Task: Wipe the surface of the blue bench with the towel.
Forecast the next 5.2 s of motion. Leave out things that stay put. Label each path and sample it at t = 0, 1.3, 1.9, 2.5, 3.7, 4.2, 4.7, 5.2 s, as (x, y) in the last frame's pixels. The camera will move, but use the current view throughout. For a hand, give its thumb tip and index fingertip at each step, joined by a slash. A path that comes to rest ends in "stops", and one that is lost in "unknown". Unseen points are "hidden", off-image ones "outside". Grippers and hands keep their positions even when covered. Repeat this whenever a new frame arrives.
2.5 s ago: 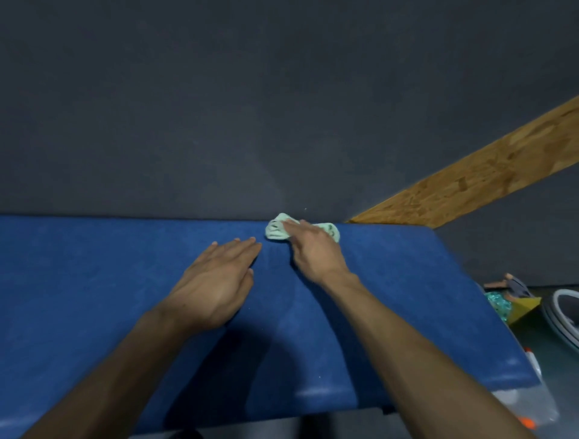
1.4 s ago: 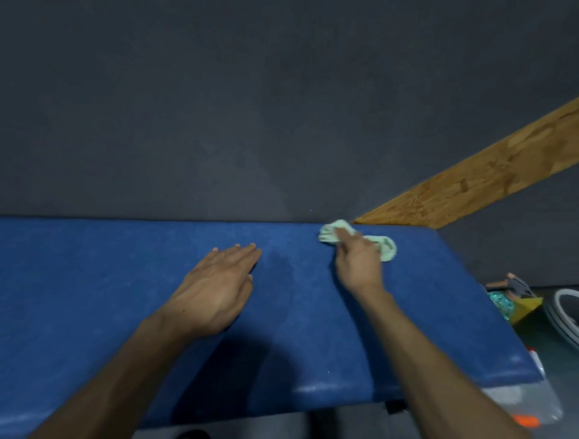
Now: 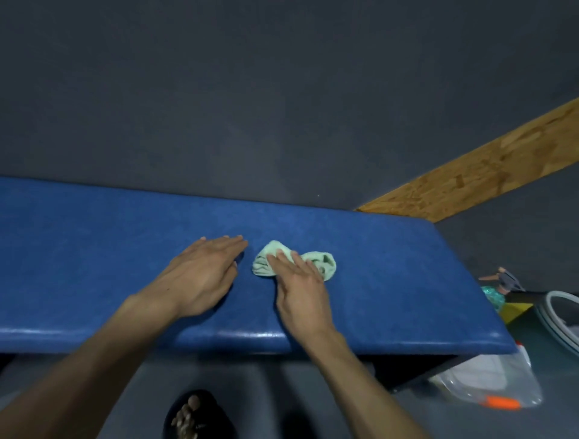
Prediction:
light green towel: (291, 259) (328, 303) (307, 320) (288, 331) (352, 364) (327, 340) (245, 355) (226, 325)
left hand: (233, 263)/(247, 239) (247, 295)/(263, 264) (242, 298)/(259, 265) (228, 302)/(245, 268) (156, 290)/(177, 256) (166, 292)/(190, 257) (163, 293)/(189, 256) (146, 292)/(172, 255)
right hand: (286, 283)/(272, 259) (326, 324)/(312, 297) (297, 349)/(285, 312) (269, 358)/(261, 321) (368, 370)/(373, 356) (326, 364)/(339, 355) (228, 376)/(244, 363) (227, 349)/(238, 321)

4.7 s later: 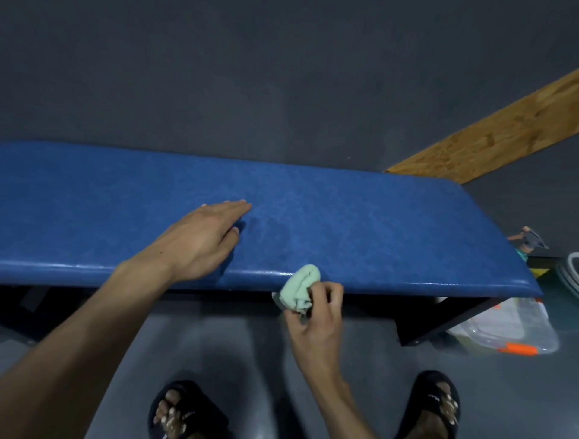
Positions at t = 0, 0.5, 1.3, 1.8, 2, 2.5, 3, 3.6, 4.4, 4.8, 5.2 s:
light green towel: (299, 289) (284, 262) (254, 260) (260, 263) (269, 258) (208, 263) (266, 267) (327, 249) (365, 234) (254, 223) (328, 216)
left hand: (234, 229)/(247, 203) (219, 228)/(232, 202) (211, 232)/(226, 207) (196, 248)/(203, 221) (191, 241)/(199, 215) (173, 208)/(180, 187) (178, 206)/(187, 187) (197, 207)/(206, 193) (211, 204)/(221, 189) (208, 202)/(215, 191) (211, 202)/(216, 193)
right hand: (286, 305)/(300, 295) (287, 280)/(293, 259) (264, 278)/(256, 249) (239, 263)/(250, 238) (280, 272)/(278, 244) (183, 271)/(186, 239) (250, 275)/(255, 248) (333, 259)/(334, 236) (365, 236)/(360, 221) (264, 231)/(249, 209) (320, 214)/(314, 200)

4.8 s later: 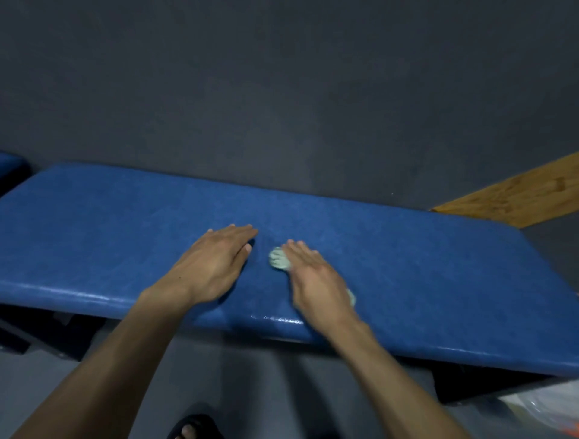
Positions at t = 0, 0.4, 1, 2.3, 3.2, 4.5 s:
light green towel: (291, 265) (371, 261) (403, 244) (332, 202) (422, 209) (246, 186)
left hand: (248, 244)/(254, 230) (250, 243)/(255, 231) (261, 232)/(267, 220) (262, 227)/(267, 213) (253, 227)/(259, 210) (220, 223)/(227, 207)
right hand: (302, 275)/(287, 249) (362, 260)/(355, 242) (396, 240)/(395, 223) (344, 215)/(336, 192) (429, 220)/(428, 218) (245, 187)/(245, 183)

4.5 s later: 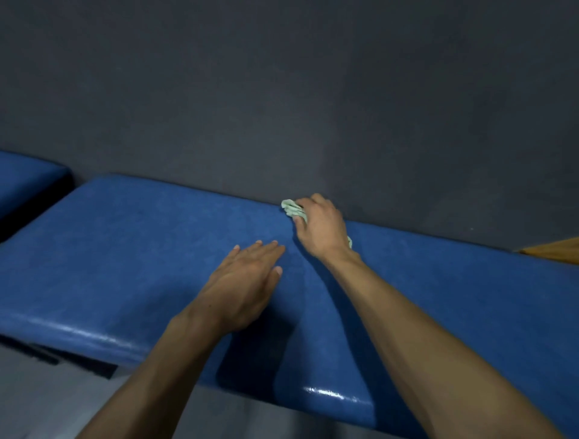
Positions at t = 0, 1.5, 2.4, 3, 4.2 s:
light green towel: (300, 214) (280, 226) (340, 255) (386, 308) (287, 280)
left hand: (278, 266)/(283, 242) (253, 276)/(256, 249) (251, 325)/(236, 270) (226, 380)/(219, 316) (195, 302)/(206, 268)
right hand: (299, 216)/(299, 209) (278, 234)/(259, 211) (353, 269)/(335, 242) (383, 321)/(375, 284) (278, 296)/(276, 262)

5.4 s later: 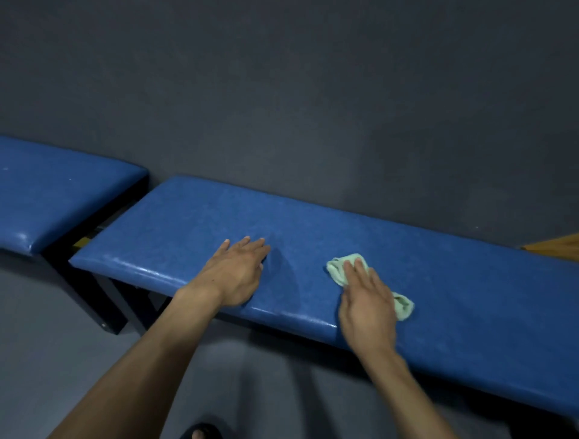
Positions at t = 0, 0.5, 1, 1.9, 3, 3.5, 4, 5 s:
light green towel: (362, 281) (361, 299) (286, 307) (363, 310) (272, 273) (316, 283) (318, 286) (307, 284)
left hand: (259, 262)/(269, 241) (255, 266)/(264, 245) (244, 267)/(251, 246) (257, 252)/(267, 237) (239, 235)/(253, 221) (221, 247)/(232, 241) (200, 262)/(212, 257) (200, 254)/(205, 229)
right hand: (349, 300)/(349, 274) (363, 320)/(357, 288) (272, 333)/(275, 294) (352, 335)/(361, 299) (271, 299)/(274, 268) (329, 309)/(324, 276) (313, 308)/(325, 279) (319, 311)/(316, 275)

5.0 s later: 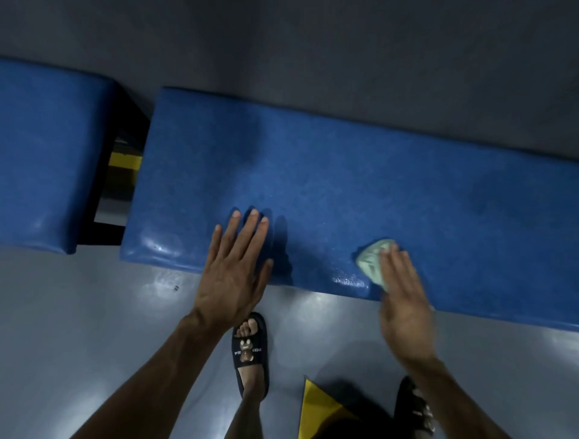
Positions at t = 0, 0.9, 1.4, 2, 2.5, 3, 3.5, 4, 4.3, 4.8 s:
light green towel: (378, 262) (423, 275) (401, 273) (362, 260) (310, 253) (347, 273) (416, 274) (353, 250) (407, 256) (326, 244)
left hand: (268, 259)/(260, 220) (242, 254)/(243, 218) (245, 254)/(248, 221) (233, 253)/(236, 220) (237, 256)/(240, 223) (240, 258)/(242, 225) (248, 255)/(246, 222) (239, 260)/(236, 225) (236, 260)/(232, 225) (216, 243)/(218, 210)
right hand: (393, 294)/(390, 255) (409, 291)/(428, 276) (391, 295)/(409, 277) (354, 282)/(369, 256) (302, 278)/(312, 248) (327, 290)/(344, 272) (407, 284)/(428, 264) (354, 274)/(357, 238) (388, 279)/(407, 250) (327, 274)/(329, 235)

